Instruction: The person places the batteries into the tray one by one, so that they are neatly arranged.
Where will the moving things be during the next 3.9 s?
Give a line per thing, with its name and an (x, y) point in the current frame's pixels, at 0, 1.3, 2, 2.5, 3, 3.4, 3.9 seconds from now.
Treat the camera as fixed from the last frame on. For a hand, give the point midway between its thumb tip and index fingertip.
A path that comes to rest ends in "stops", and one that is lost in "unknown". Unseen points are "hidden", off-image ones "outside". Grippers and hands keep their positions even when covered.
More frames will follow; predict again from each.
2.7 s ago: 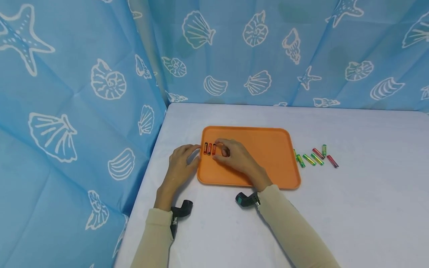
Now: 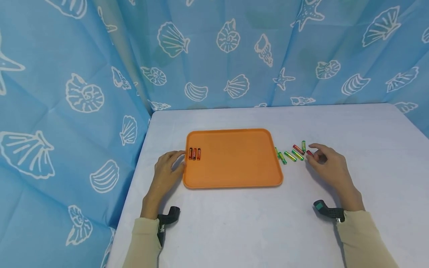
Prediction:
red battery: (312, 156) (310, 154) (312, 155) (301, 152) (280, 154) (259, 154) (240, 153)
right hand: (308, 151) (309, 156) (312, 156) (300, 154) (279, 155) (261, 154) (241, 153)

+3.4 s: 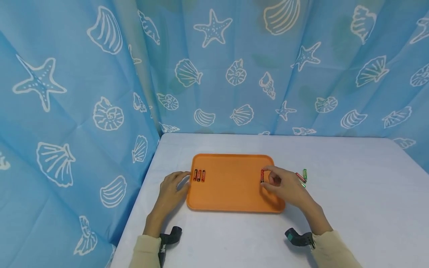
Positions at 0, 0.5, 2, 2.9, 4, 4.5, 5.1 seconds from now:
red battery: (262, 176) (244, 174) (209, 176) stops
right hand: (263, 177) (245, 175) (211, 175) (210, 174) (243, 173) (275, 171) (300, 173)

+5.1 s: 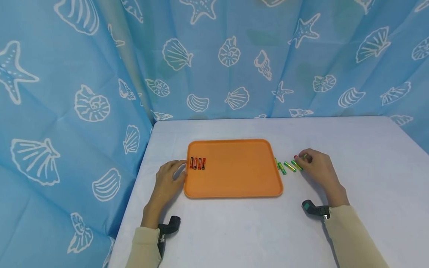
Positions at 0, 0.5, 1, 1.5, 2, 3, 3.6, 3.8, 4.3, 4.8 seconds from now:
red battery: (297, 157) (297, 157) (294, 159) (293, 159) (287, 155) (253, 158) (233, 160) (227, 160) (215, 162) (207, 163)
green battery: (297, 165) (297, 165) (295, 166) (291, 168) (288, 170) hidden (287, 169) stops
right hand: (297, 157) (301, 158) (297, 161) (293, 160) (286, 156) (254, 160) (236, 161) (231, 161) (220, 162) (213, 164)

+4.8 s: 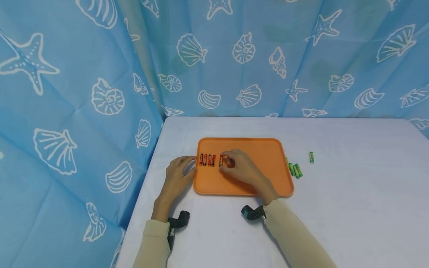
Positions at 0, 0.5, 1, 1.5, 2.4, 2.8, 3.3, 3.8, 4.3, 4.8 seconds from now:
red battery: (221, 161) (218, 159) (217, 159) (235, 161) stops
right hand: (223, 162) (221, 162) (220, 161) (231, 159) (271, 158) (286, 158) (296, 163) (297, 170) (301, 170) (295, 164)

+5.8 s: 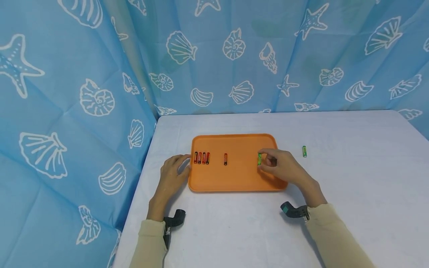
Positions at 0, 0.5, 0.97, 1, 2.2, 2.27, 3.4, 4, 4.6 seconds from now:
red battery: (225, 159) (225, 159) (225, 159) (225, 159) (214, 158) stops
green battery: (259, 159) (241, 159) (232, 160) (232, 160) (218, 158) stops
right hand: (260, 160) (242, 161) (233, 162) (233, 162) (219, 160) (219, 160) (218, 158) (246, 154) (277, 147)

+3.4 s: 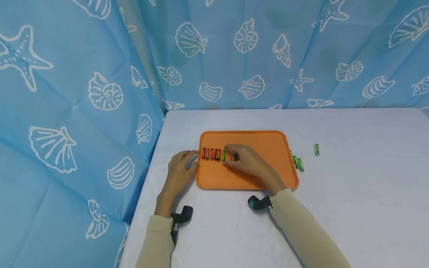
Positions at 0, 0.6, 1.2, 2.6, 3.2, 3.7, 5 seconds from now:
green battery: (317, 150) (317, 150) hidden (317, 150) (316, 151) (314, 148) (274, 152)
right hand: (227, 155) (255, 152) (289, 146) (315, 149) (315, 151) (313, 149) (275, 153)

